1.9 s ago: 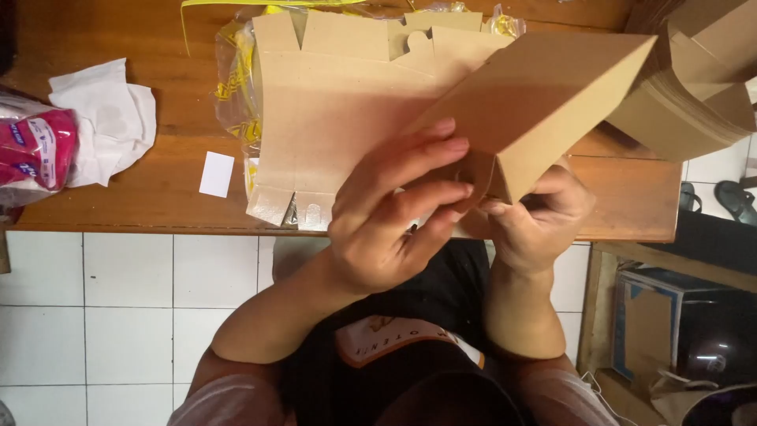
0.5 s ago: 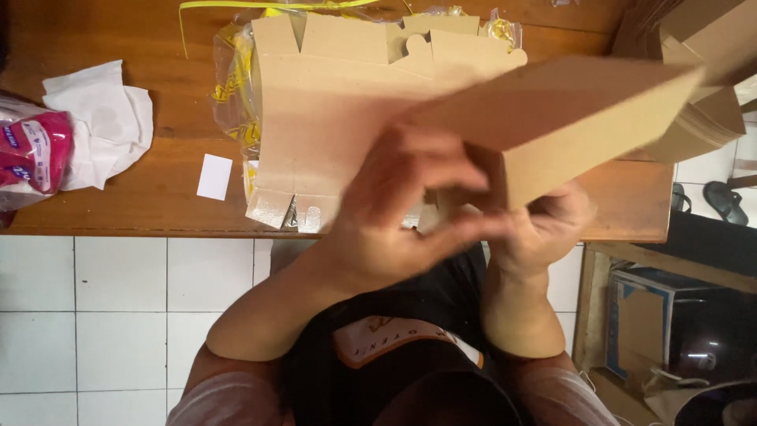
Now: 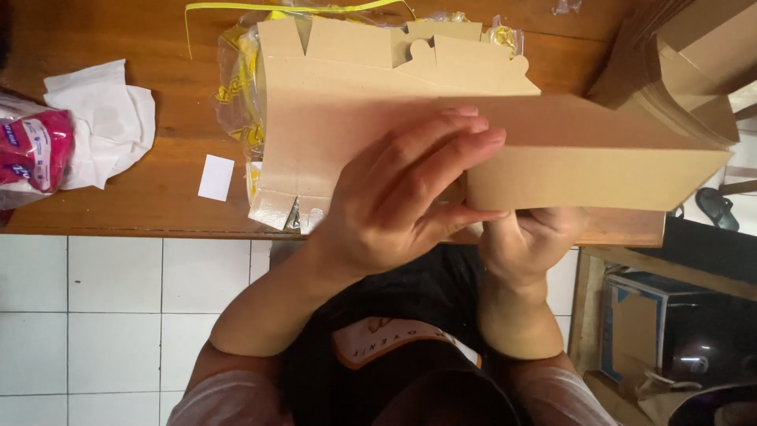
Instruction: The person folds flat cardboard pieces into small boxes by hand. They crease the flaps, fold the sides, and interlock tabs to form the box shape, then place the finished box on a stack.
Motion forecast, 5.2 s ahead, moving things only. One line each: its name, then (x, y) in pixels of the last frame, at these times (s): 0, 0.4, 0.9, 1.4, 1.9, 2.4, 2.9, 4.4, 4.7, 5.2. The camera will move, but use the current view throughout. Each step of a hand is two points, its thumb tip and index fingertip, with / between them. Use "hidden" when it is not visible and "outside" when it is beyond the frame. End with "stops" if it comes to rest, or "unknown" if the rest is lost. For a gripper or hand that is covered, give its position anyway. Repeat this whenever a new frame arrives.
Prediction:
brown cardboard box with lid: (562, 160) (519, 177) (513, 145) (478, 161) (463, 165) (458, 167) (450, 167) (450, 156) (449, 152) (451, 147)
left hand: (500, 207)/(482, 136) (497, 208)/(451, 126) (455, 162)/(430, 85) (376, 97)/(375, 51) (403, 91)/(387, 69) (383, 105)/(386, 68) (395, 136)/(407, 73) (392, 134)/(402, 65) (398, 126)/(411, 51) (419, 102)/(424, 25)
right hand: (492, 187)/(494, 187) (485, 201)/(486, 194) (465, 153)/(477, 151) (541, 147)/(588, 75) (524, 100)/(521, 70) (529, 119)/(517, 81) (487, 139)/(485, 88) (483, 121)/(483, 76) (479, 100)/(475, 58) (475, 90)/(472, 45)

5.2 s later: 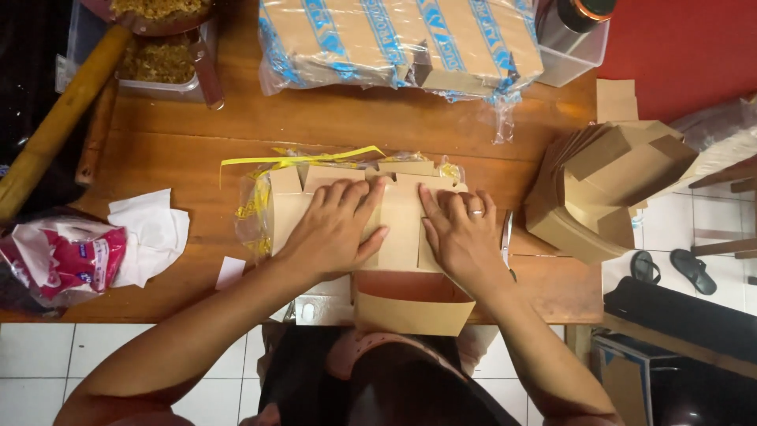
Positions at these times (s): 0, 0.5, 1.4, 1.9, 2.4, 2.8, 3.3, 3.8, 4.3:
brown cardboard box with lid: (407, 263) (407, 263) (408, 272) (424, 278) (409, 275) (420, 228) (550, 232) (637, 235) (648, 213)
left hand: (382, 233)/(384, 183) (379, 226)/(383, 184) (377, 244)/(373, 210) (394, 284)/(393, 266) (357, 273)/(371, 261) (376, 245)/(344, 232) (479, 221)/(466, 170) (563, 220)/(547, 225) (612, 180)/(584, 187)
right hand: (424, 220)/(420, 191) (422, 221)/(420, 190) (436, 228)/(443, 201) (454, 267)/(464, 248) (459, 264)/(453, 265) (454, 256)/(459, 250) (586, 272)/(589, 267) (711, 301)/(684, 265) (716, 240)/(712, 241)

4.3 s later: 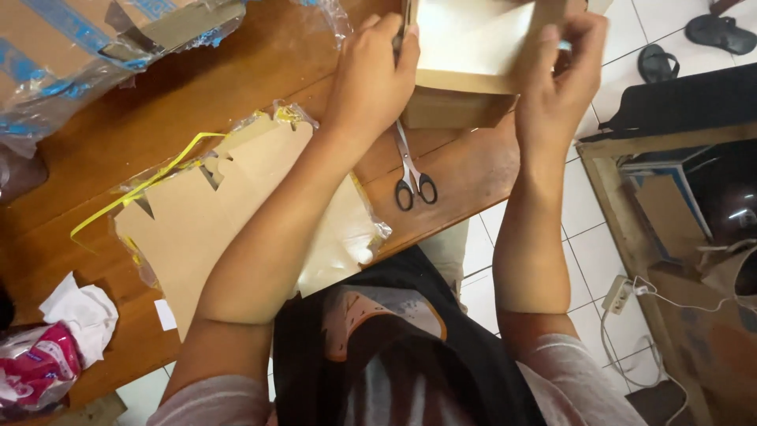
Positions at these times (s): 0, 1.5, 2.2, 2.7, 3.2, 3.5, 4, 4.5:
brown cardboard box with lid: (475, 41) (445, 75) (424, 53) stops
flat die-cut cardboard sheet: (231, 219) (231, 219) (231, 219) (231, 219) (196, 264) (188, 274) (181, 282) (171, 291)
left hand: (412, 28)/(395, 55) (382, 108)/(376, 97) (362, 161)/(352, 152) (209, 257)/(182, 228) (176, 314)/(165, 289) (211, 323)/(180, 288) (219, 357)/(192, 333) (180, 355)/(193, 345)
right hand: (554, 30)/(555, 32) (498, 109)/(498, 87) (489, 111)/(515, 78) (306, 202)/(306, 185) (245, 349)/(200, 314) (253, 337)/(215, 305) (239, 348)/(215, 315) (224, 321)/(226, 326)

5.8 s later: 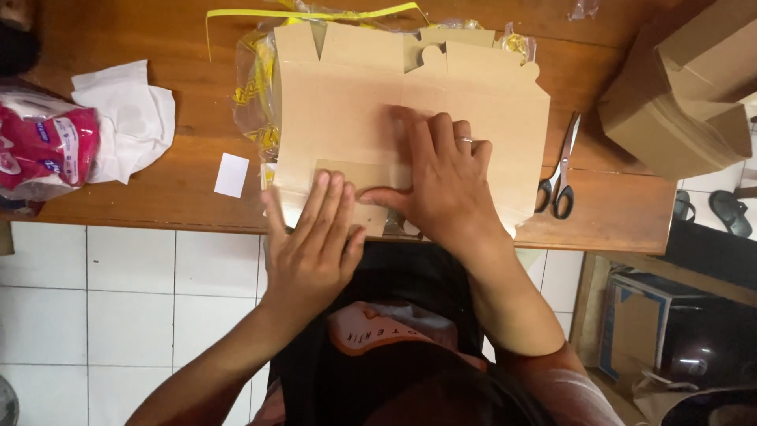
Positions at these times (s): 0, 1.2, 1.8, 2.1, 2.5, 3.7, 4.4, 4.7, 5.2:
left hand: (362, 226)/(353, 186) (377, 135)/(358, 85) (378, 135)/(355, 85) (378, 134)/(353, 85) (376, 135)/(353, 86) (378, 141)/(329, 90) (394, 148)/(355, 75) (389, 149)/(347, 75) (374, 145)/(348, 105)
right hand: (356, 201)/(406, 117) (378, 169)/(373, 85) (368, 97)/(375, 37) (363, 93)/(378, 28) (365, 93)/(378, 27) (391, 126)/(377, 83) (403, 133)/(377, 98) (399, 135)/(380, 102) (391, 138)/(378, 100)

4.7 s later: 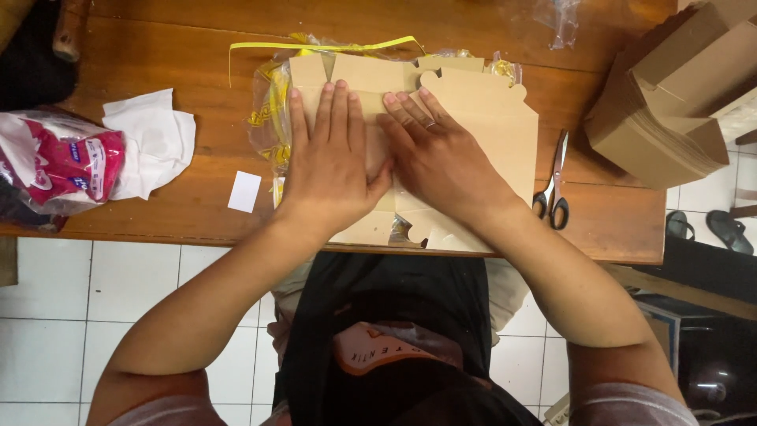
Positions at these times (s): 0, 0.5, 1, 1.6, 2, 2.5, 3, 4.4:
left hand: (393, 161)/(354, 96) (378, 156)/(355, 122) (328, 94)/(305, 47) (305, 103)/(312, 96) (318, 136)/(320, 99) (300, 170)/(305, 131) (294, 245)/(303, 174) (312, 196)/(287, 179)
right hand: (401, 147)/(384, 117) (394, 150)/(381, 116) (395, 145)/(371, 116) (396, 145)/(372, 116) (388, 138)/(367, 111) (320, 147)/(344, 124) (315, 212)/(316, 114) (337, 201)/(318, 114)

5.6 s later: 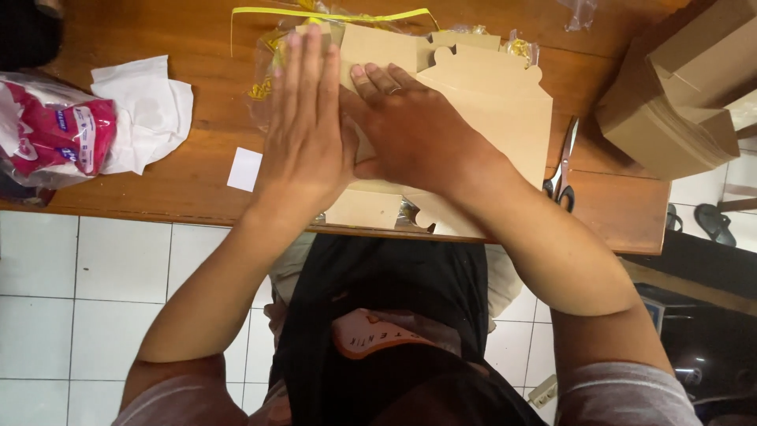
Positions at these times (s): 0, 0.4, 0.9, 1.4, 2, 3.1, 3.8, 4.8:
left hand: (331, 122)/(333, 47) (351, 112)/(326, 48) (353, 114)/(325, 69) (355, 113)/(324, 68) (356, 111)/(325, 67) (369, 121)/(354, 86) (405, 197)/(438, 190) (404, 190)/(430, 180)
right hand: (351, 173)/(339, 93) (361, 188)/(348, 90) (446, 105)/(452, 54) (445, 92)/(464, 46) (436, 91)/(449, 43) (412, 139)/(423, 83) (418, 232)/(434, 183) (448, 220)/(424, 193)

